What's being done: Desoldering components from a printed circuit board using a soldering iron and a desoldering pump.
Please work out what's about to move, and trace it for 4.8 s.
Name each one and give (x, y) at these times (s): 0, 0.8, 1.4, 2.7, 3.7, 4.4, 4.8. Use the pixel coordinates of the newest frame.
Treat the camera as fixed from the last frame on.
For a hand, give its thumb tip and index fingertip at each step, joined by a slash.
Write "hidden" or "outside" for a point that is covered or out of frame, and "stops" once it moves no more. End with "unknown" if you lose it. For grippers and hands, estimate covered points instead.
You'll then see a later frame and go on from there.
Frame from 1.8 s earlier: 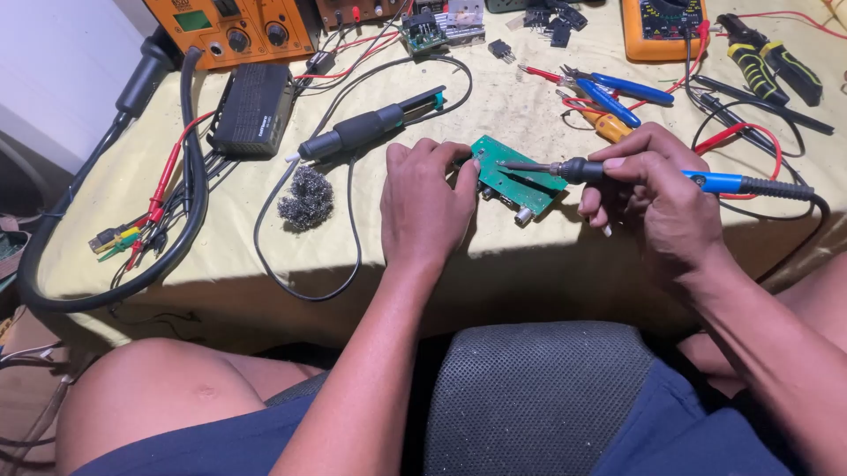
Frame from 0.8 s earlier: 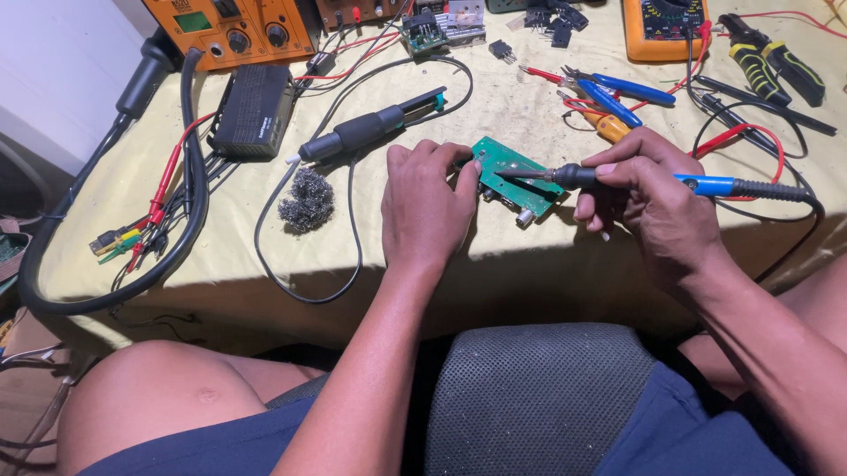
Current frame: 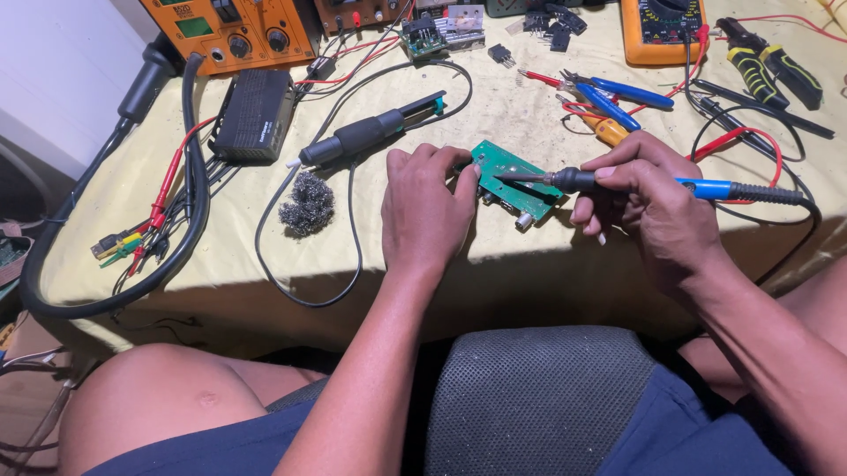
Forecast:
small blue solder wire spool: hidden hidden hidden (416, 163) (447, 184) stops
left hand: (471, 167)/(469, 161) (472, 166)/(468, 162) (472, 166)/(468, 162) (428, 165)/(414, 141) (468, 183)/(464, 194) stops

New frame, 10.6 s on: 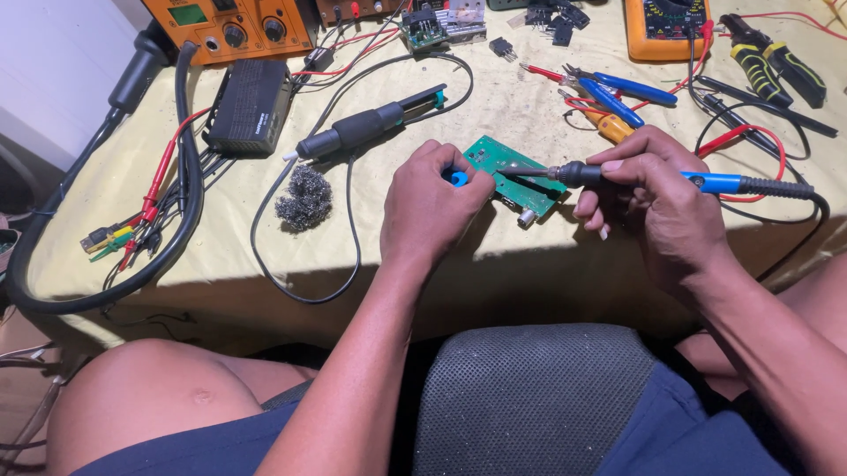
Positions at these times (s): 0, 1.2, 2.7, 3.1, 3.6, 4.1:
blue and black soldering iron: (688, 180) (686, 182) (681, 191) stops
small blue solder wire spool: (457, 178) (448, 176) stops
left hand: (479, 180)/(468, 193) (468, 175)/(460, 190) (452, 168)/(445, 187) stops
right hand: (612, 167)/(599, 169) (611, 168)/(599, 170) (601, 192)/(590, 174) (602, 195)/(590, 178) (605, 191)/(596, 173) (602, 197)/(592, 176)

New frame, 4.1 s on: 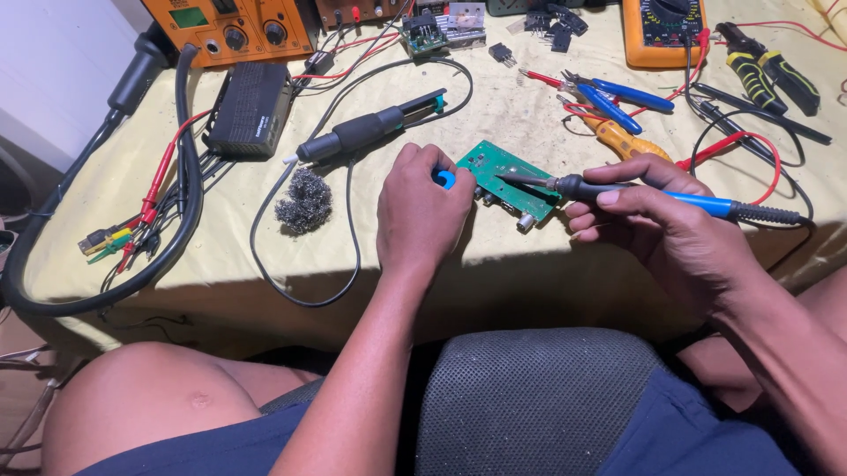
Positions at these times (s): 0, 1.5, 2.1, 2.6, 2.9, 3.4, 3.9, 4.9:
right hand: (603, 201)/(593, 180) (604, 207)/(591, 186) (602, 206)/(593, 187) (603, 205)/(590, 184) (619, 190)/(604, 174) (609, 201)/(596, 184) (604, 205)/(592, 186) (602, 202)/(590, 187)

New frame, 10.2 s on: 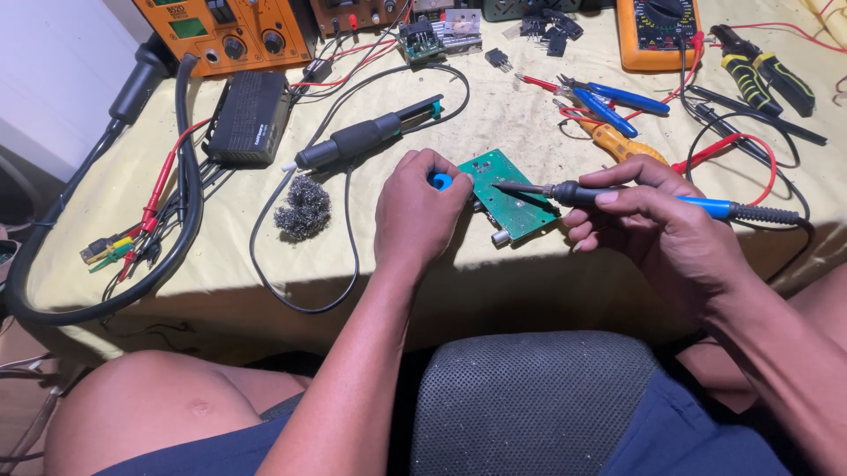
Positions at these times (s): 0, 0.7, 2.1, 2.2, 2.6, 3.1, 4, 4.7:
blue and black soldering iron: (682, 205) (683, 203) (657, 230) (657, 230) (668, 226) (664, 228) (664, 227) (672, 223)
right hand: (605, 203)/(589, 189) (607, 201)/(592, 188) (581, 219)/(571, 203) (580, 217)/(570, 201) (591, 211)/(579, 194) (586, 215)/(575, 200) (586, 212)/(576, 199) (592, 206)/(583, 193)

